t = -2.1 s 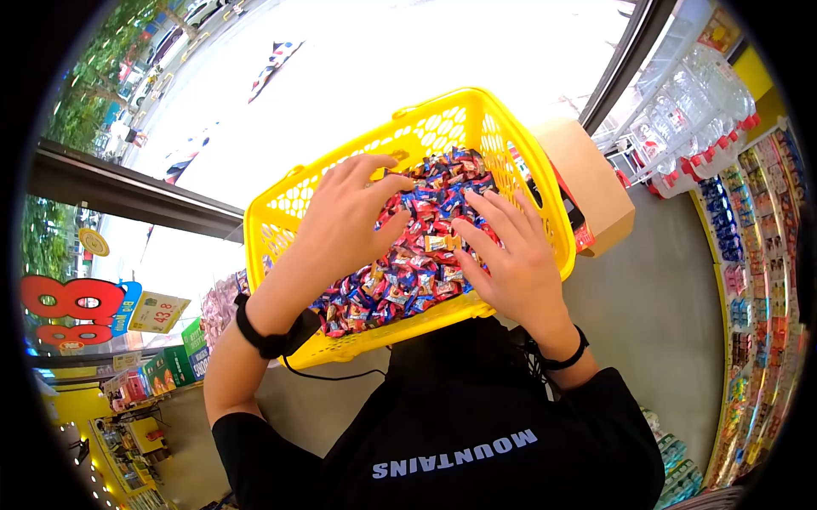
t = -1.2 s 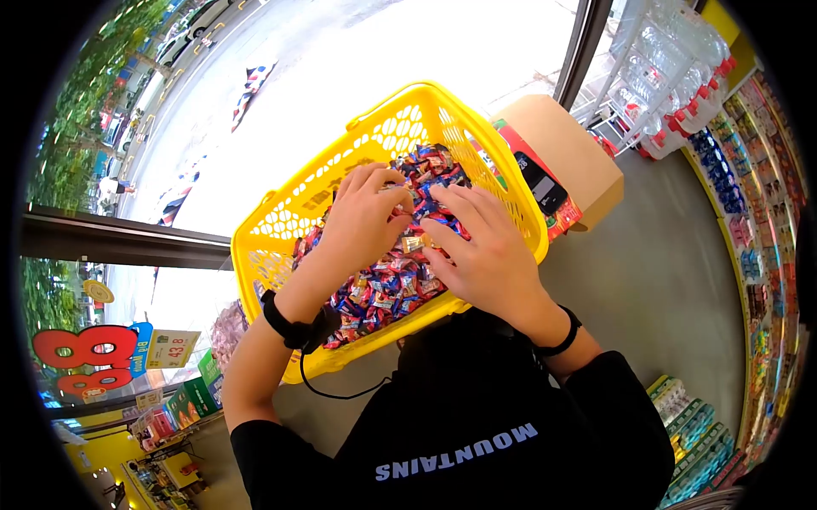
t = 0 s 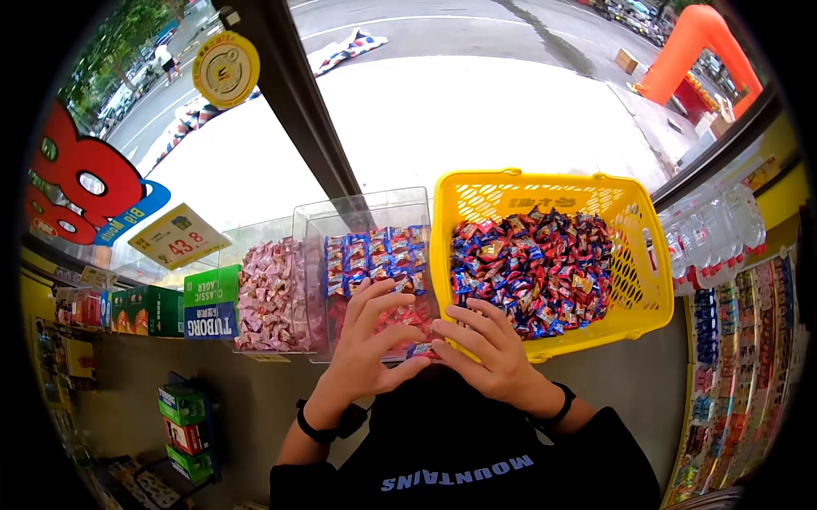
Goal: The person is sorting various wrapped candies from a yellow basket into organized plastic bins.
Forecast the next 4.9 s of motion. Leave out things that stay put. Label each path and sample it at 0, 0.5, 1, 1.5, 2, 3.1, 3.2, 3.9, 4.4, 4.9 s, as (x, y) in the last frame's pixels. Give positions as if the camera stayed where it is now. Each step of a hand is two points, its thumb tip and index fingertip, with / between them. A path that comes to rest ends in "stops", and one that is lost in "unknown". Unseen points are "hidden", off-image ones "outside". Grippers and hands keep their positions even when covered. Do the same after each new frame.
blue and white wrapped candy: (423, 351) (344, 359) (337, 330) (332, 305) (338, 302) (337, 299) (336, 296) stops
left hand: (423, 358)/(417, 340) (343, 367)/(333, 350) (332, 338)/(317, 319) (313, 322)/(304, 289) (313, 322)/(303, 287) (313, 322)/(302, 288) (312, 322)/(302, 287) (378, 340)/(357, 299) (390, 341)/(354, 307) (380, 343)/(350, 306)
right hand: (445, 357)/(442, 343) (355, 365)/(344, 349) (346, 339)/(339, 317) (332, 307)/(333, 301) (337, 303)/(336, 292) (343, 311)/(334, 286) (342, 306)/(337, 286) (464, 330)/(466, 304) (515, 320)/(518, 296) (527, 316)/(529, 298)

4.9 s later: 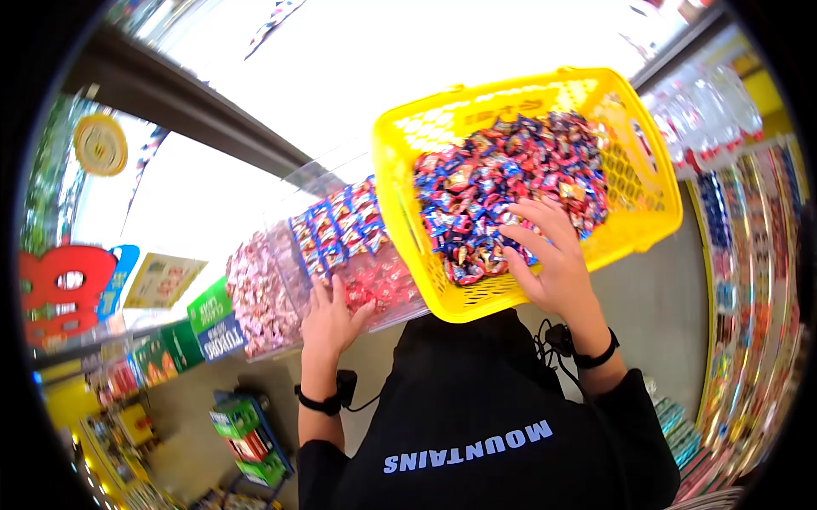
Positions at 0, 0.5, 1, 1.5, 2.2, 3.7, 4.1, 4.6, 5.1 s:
blue and red wrapped candy: hidden hidden hidden hidden (549, 171) (426, 348) (336, 344) (310, 311) (328, 272)
left hand: (372, 308)/(332, 279) (422, 284)/(404, 234) (540, 219)/(546, 172) (605, 141)/(604, 113) (561, 175)/(557, 171) (413, 353)/(403, 346) (322, 347)/(314, 344) (301, 321)/(297, 320) (286, 301)/(268, 275)
right hand: (510, 251)/(507, 231) (502, 258)/(503, 241) (622, 228)/(626, 212) (632, 208)/(632, 193) (627, 213)/(631, 199) (445, 360)/(450, 344) (342, 349)/(340, 336) (321, 323)/(303, 311) (329, 275)/(319, 260)

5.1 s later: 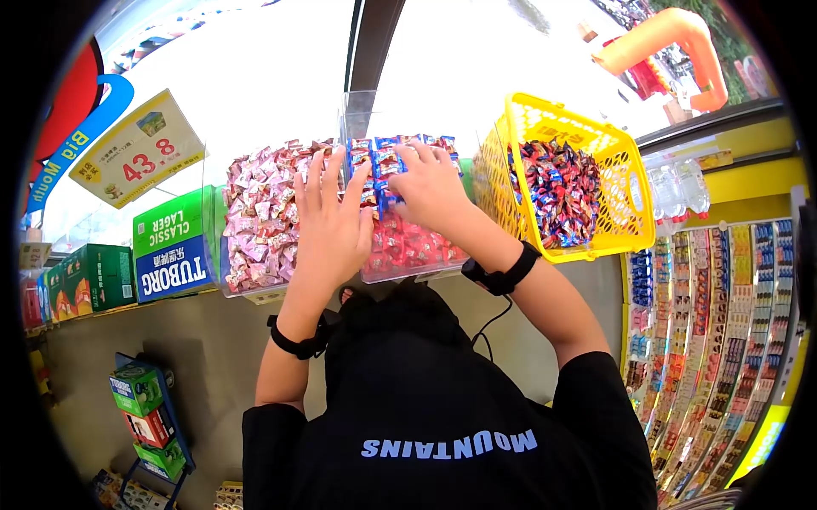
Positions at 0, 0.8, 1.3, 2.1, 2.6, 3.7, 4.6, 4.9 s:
blue and red wrapped candy: hidden hidden hidden hidden (565, 202) (593, 244) (452, 201) (435, 207)
left hand: (365, 209)/(365, 169) (359, 212)/(359, 167) (462, 222)/(462, 174) (581, 223)/(592, 197) (564, 212)/(560, 198) (582, 251)/(599, 237) (456, 208)/(454, 194) (437, 214)/(430, 200)
right hand: (399, 205)/(395, 185) (433, 239)/(431, 222) (533, 264)/(540, 236) (614, 230)/(621, 214) (611, 231)/(613, 217) (594, 244)/(596, 232) (559, 239)/(566, 221) (556, 241)/(562, 230)

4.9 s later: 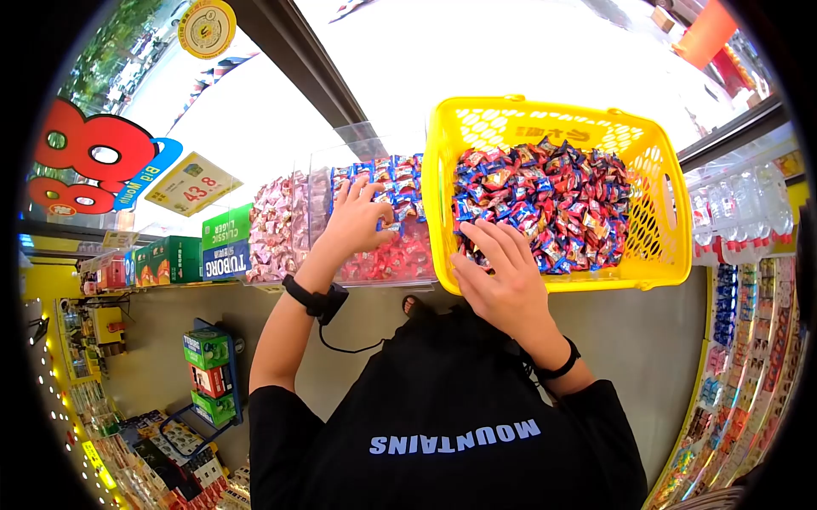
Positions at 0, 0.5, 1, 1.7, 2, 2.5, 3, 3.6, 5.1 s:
blue and white wrapped candy: hidden hidden hidden (475, 210) (476, 188) (421, 284) (407, 262) (411, 224) (401, 211)
left hand: (388, 233)/(382, 221) (371, 232)/(366, 210) (380, 251)/(370, 231) (379, 251)/(372, 233) (379, 252)/(373, 234) (402, 295)/(405, 263) (397, 275)/(394, 255) (405, 235)/(405, 223) (389, 254)/(380, 233)
right hand: (464, 270)/(460, 257) (464, 272)/(464, 255) (518, 263)/(511, 245) (484, 229)/(481, 220) (481, 216)/(480, 209) (439, 293)/(430, 289) (435, 276)/(427, 267) (444, 256)/(431, 241) (491, 225)/(486, 209)

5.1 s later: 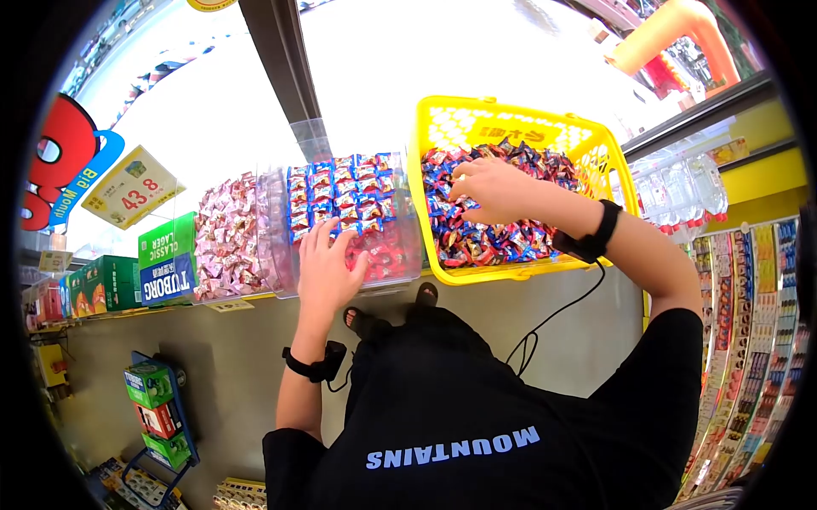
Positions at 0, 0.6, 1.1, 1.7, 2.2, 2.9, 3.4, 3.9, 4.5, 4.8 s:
blue and red wrapped candy: hidden (445, 198) (448, 254) (419, 264) (419, 257) (428, 259) (426, 265) (429, 255) (427, 252) (380, 228)
left hand: (361, 255)/(350, 233) (360, 254)/(349, 234) (365, 254)/(353, 231) (414, 277)/(404, 250) (405, 269)/(405, 248) (410, 268)/(410, 243) (404, 278)/(422, 260) (403, 269)/(421, 254) (409, 263)/(422, 247) (379, 239)/(380, 214)
right hand: (468, 218)/(460, 204) (453, 209)/(453, 195) (459, 256)/(448, 239) (428, 268)/(422, 252) (427, 265)/(426, 247) (431, 255)/(433, 243) (426, 269)/(424, 252) (426, 264)/(427, 248) (427, 260)/(431, 244) (425, 252)/(429, 225)

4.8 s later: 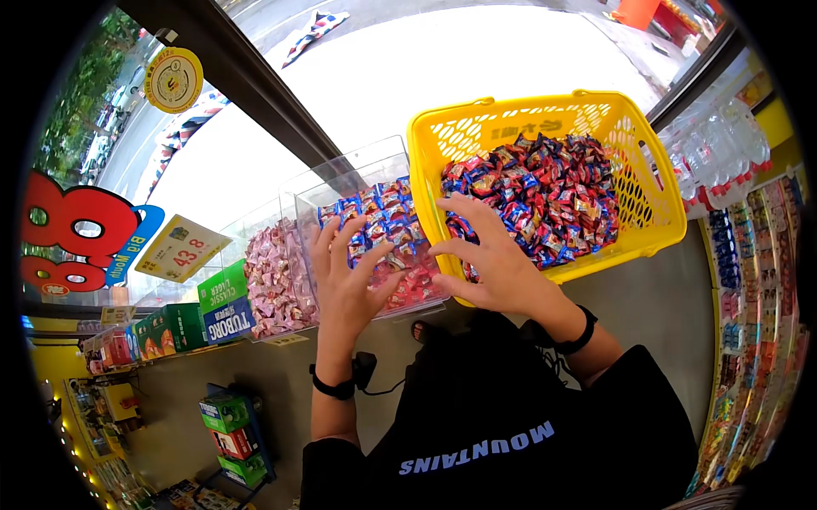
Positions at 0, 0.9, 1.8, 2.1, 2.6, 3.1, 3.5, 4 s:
blue and red wrapped candy: (394, 261) (417, 249) (395, 255) (395, 255) hidden hidden hidden hidden
red and black wrapped candy: hidden hidden hidden hidden (517, 212) (437, 278) (378, 356) (362, 350)
left hand: (398, 271)/(390, 249) (410, 263)/(413, 232) (393, 288)/(382, 274) (396, 288)/(384, 273) (399, 293)/(390, 276) (402, 305)/(393, 277) (377, 361)/(369, 345) (360, 358)/(343, 353)
right hand: (438, 279)/(436, 253) (442, 283)/(448, 242) (510, 263)/(500, 239) (498, 212)/(493, 194) (526, 223)/(515, 210) (450, 284)/(426, 268) (388, 358)/(372, 352) (380, 349)/(367, 344)

